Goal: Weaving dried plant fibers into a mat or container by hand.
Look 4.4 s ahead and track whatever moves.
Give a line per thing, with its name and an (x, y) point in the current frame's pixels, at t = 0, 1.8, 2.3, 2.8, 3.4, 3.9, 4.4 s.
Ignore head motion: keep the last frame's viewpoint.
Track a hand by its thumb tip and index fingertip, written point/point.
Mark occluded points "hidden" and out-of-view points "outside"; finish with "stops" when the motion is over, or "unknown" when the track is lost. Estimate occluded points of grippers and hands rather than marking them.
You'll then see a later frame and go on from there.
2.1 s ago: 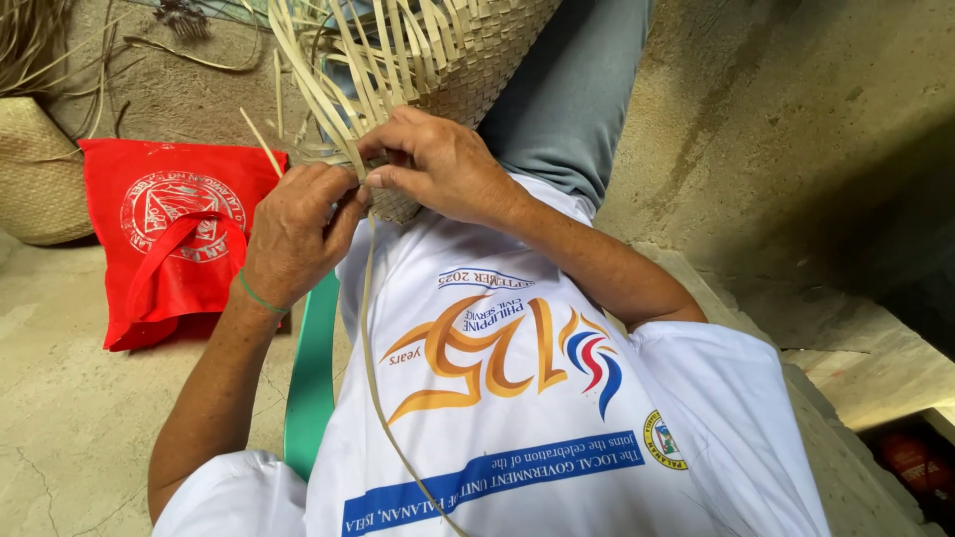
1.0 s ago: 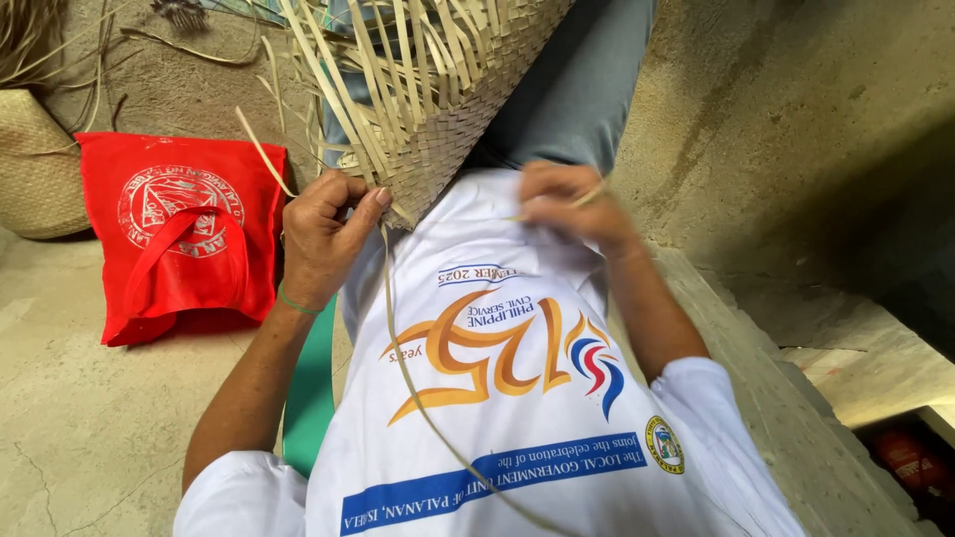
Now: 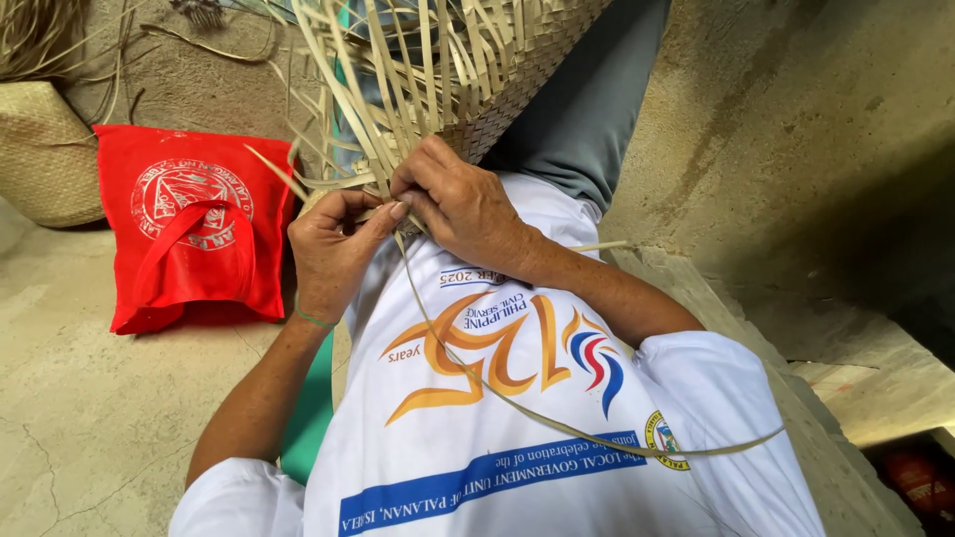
right hand: (404, 193)/(397, 189) (424, 207)/(396, 192) (407, 195)/(396, 175) (397, 208)/(374, 207) (396, 210)/(370, 201) (382, 197)/(368, 195) (373, 203)/(367, 193)

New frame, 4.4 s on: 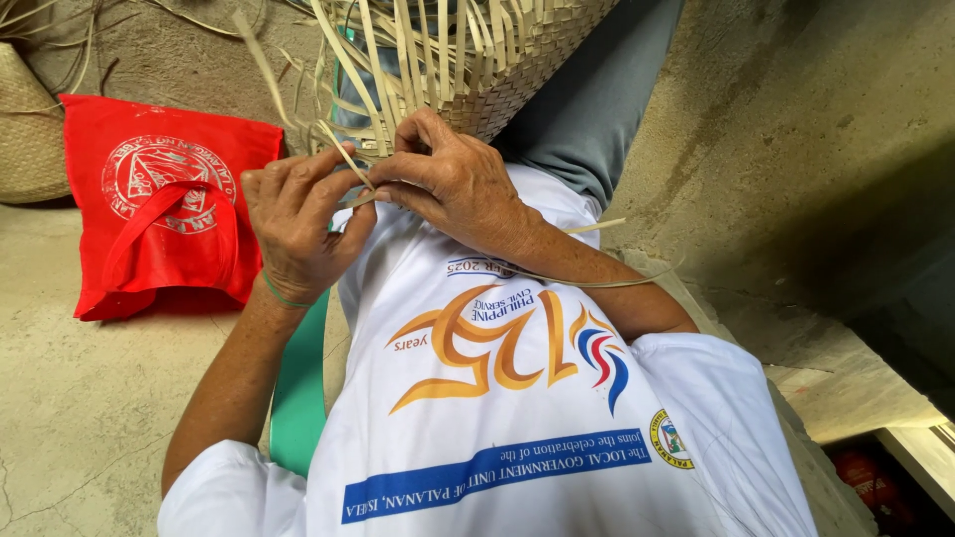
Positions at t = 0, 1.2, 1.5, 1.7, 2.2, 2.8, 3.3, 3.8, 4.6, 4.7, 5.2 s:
partly woven straw basket with loose strips: (463, 66) (465, 74) (463, 85) (463, 85) (474, 90) (479, 80) (484, 75) (471, 73) (461, 82) (455, 81) (470, 68)
left hand: (372, 181)/(360, 177) (370, 202)/(373, 203) (393, 204)/(386, 206) (395, 200)/(389, 205) (393, 184)/(371, 173) (400, 183)/(394, 184) (404, 185)/(404, 189) (398, 190)/(396, 175) (400, 169)/(385, 175) (403, 167)/(386, 175) (399, 171)/(346, 167)
right hand: (379, 190)/(373, 180) (412, 217)/(400, 211) (479, 250)/(470, 251) (622, 240)/(615, 250) (743, 123)/(755, 107) (416, 168)/(411, 157) (427, 195)/(411, 192) (432, 109)/(440, 83) (582, 226)/(566, 229) (664, 213)/(655, 218) (421, 168)/(413, 158)

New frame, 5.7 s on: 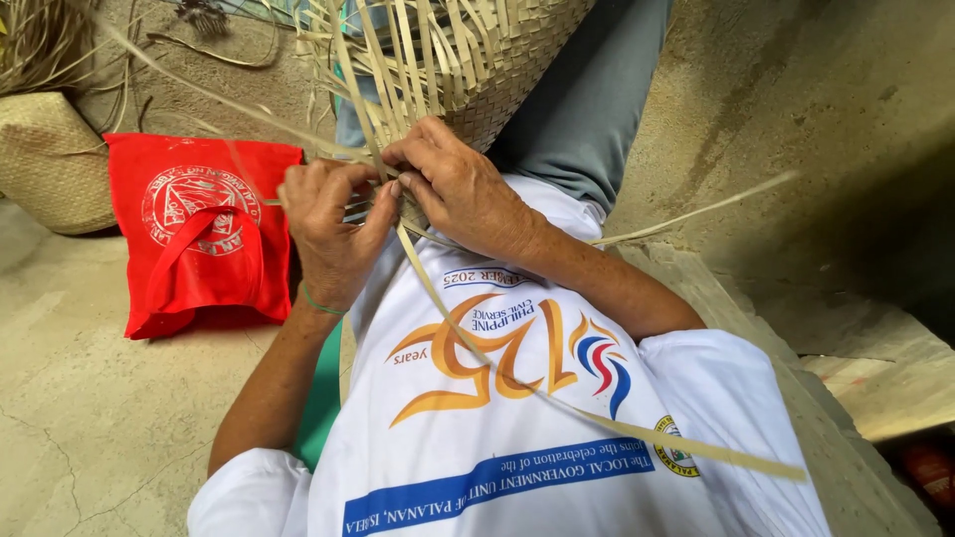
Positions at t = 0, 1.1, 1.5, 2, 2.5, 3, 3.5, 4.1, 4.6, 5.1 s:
partly woven straw basket with loose strips: (454, 81) (460, 84) (461, 86) (460, 85) (461, 81) (460, 85) (473, 92) (462, 84) (466, 83) (467, 66)
left hand: (401, 181)/(377, 178) (386, 179)/(370, 177) (388, 191)/(382, 190) (398, 186)/(395, 190) (393, 188)/(393, 172) (405, 179)/(400, 185) (410, 175)/(394, 180) (412, 166)/(355, 154) (421, 171)/(389, 166) (409, 173)/(386, 168)
right hand: (405, 176)/(390, 165) (442, 193)/(437, 160) (411, 184)/(409, 145) (421, 183)/(405, 192) (421, 164)/(422, 153) (432, 188)/(440, 188) (740, 199)/(772, 170) (418, 172)/(399, 141) (418, 185)/(409, 163) (491, 177)/(462, 102)

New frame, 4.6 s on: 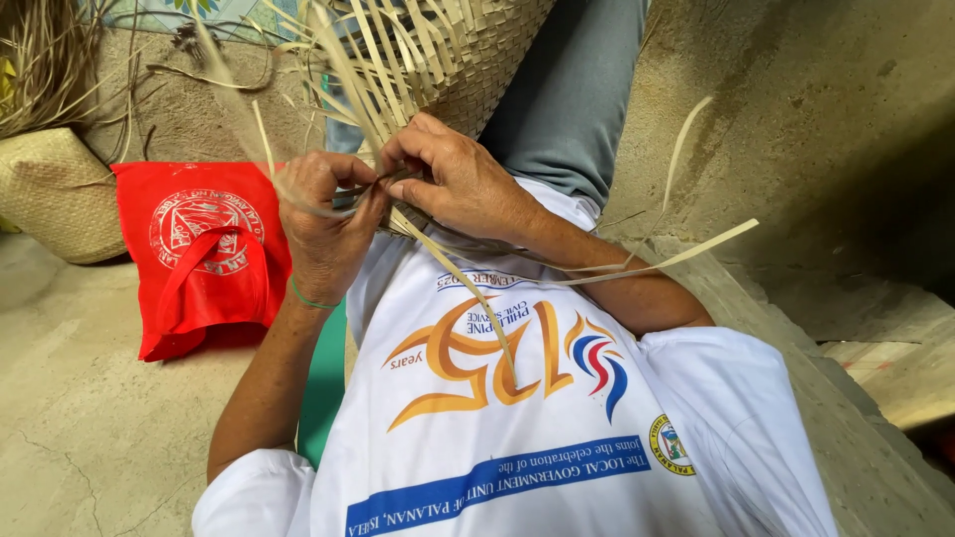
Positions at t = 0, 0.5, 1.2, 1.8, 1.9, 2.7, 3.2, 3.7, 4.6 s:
left hand: (399, 178)/(366, 175) (387, 181)/(364, 177) (375, 174)/(354, 173) (374, 187)/(382, 197) (377, 186)/(381, 188) (390, 176)/(384, 167) (385, 163)/(375, 175) (394, 163)/(363, 149) (403, 167)/(303, 51)
right hand: (397, 192)/(385, 171) (450, 177)/(416, 107) (407, 195)/(388, 172) (404, 200)/(398, 194) (418, 209)/(393, 204) (392, 151)/(400, 145) (473, 228)/(479, 256) (419, 152)/(407, 149) (505, 167)/(504, 134)

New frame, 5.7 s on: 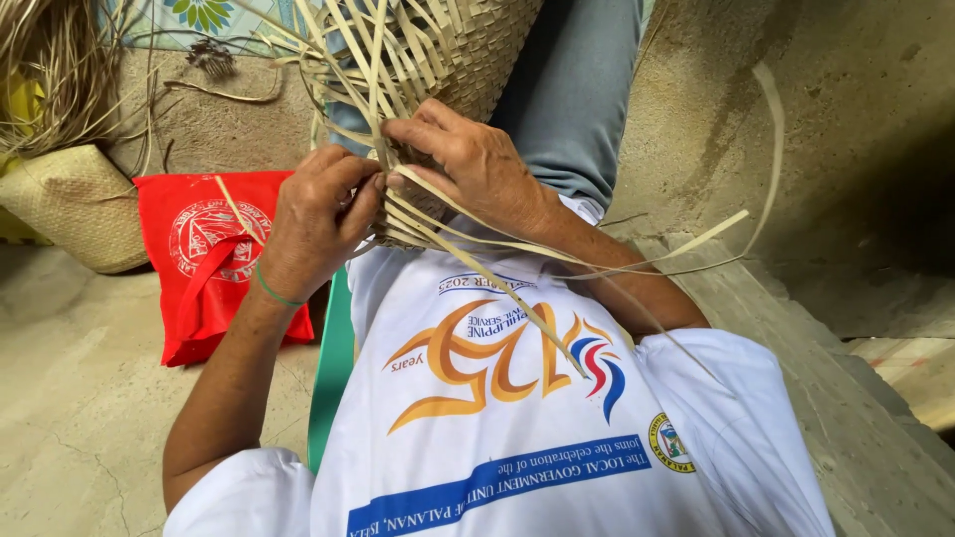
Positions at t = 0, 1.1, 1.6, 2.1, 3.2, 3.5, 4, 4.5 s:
partly woven straw basket with loose strips: (430, 87) (436, 84) (440, 95) (443, 95) (462, 73) (461, 73) (465, 66) (457, 68)
left hand: (381, 181)/(380, 177) (389, 169)/(390, 157) (396, 164)/(399, 171) (409, 161)/(389, 146) (421, 165)/(397, 165) (410, 160)/(384, 163) (417, 241)/(415, 233) (388, 178)/(388, 156)
right hand: (399, 169)/(383, 138) (404, 142)/(399, 132) (423, 171)/(421, 170) (600, 202)/(588, 248) (420, 168)/(412, 152) (416, 172)/(424, 163) (431, 150)/(405, 94) (432, 171)/(413, 153)

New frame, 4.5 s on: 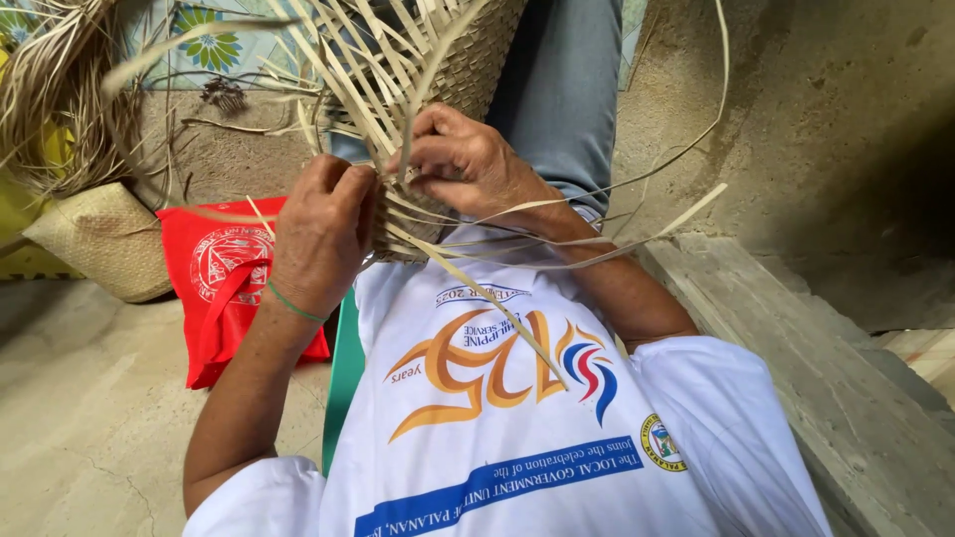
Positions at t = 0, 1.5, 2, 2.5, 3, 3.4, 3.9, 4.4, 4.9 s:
left hand: (374, 198)/(371, 178) (385, 179)/(384, 179) (396, 171)/(387, 178) (403, 169)/(367, 152) (401, 175)/(372, 163) (396, 176)/(373, 173) (421, 220)/(402, 224) (371, 183)/(365, 165) (225, 225)/(219, 226)
right hand: (414, 188)/(393, 174) (389, 153)/(398, 151) (448, 207)/(431, 209) (408, 159)/(389, 150) (411, 172)/(391, 151) (401, 200)/(420, 177) (414, 176)/(403, 149) (404, 187)/(394, 155) (405, 183)/(394, 154)

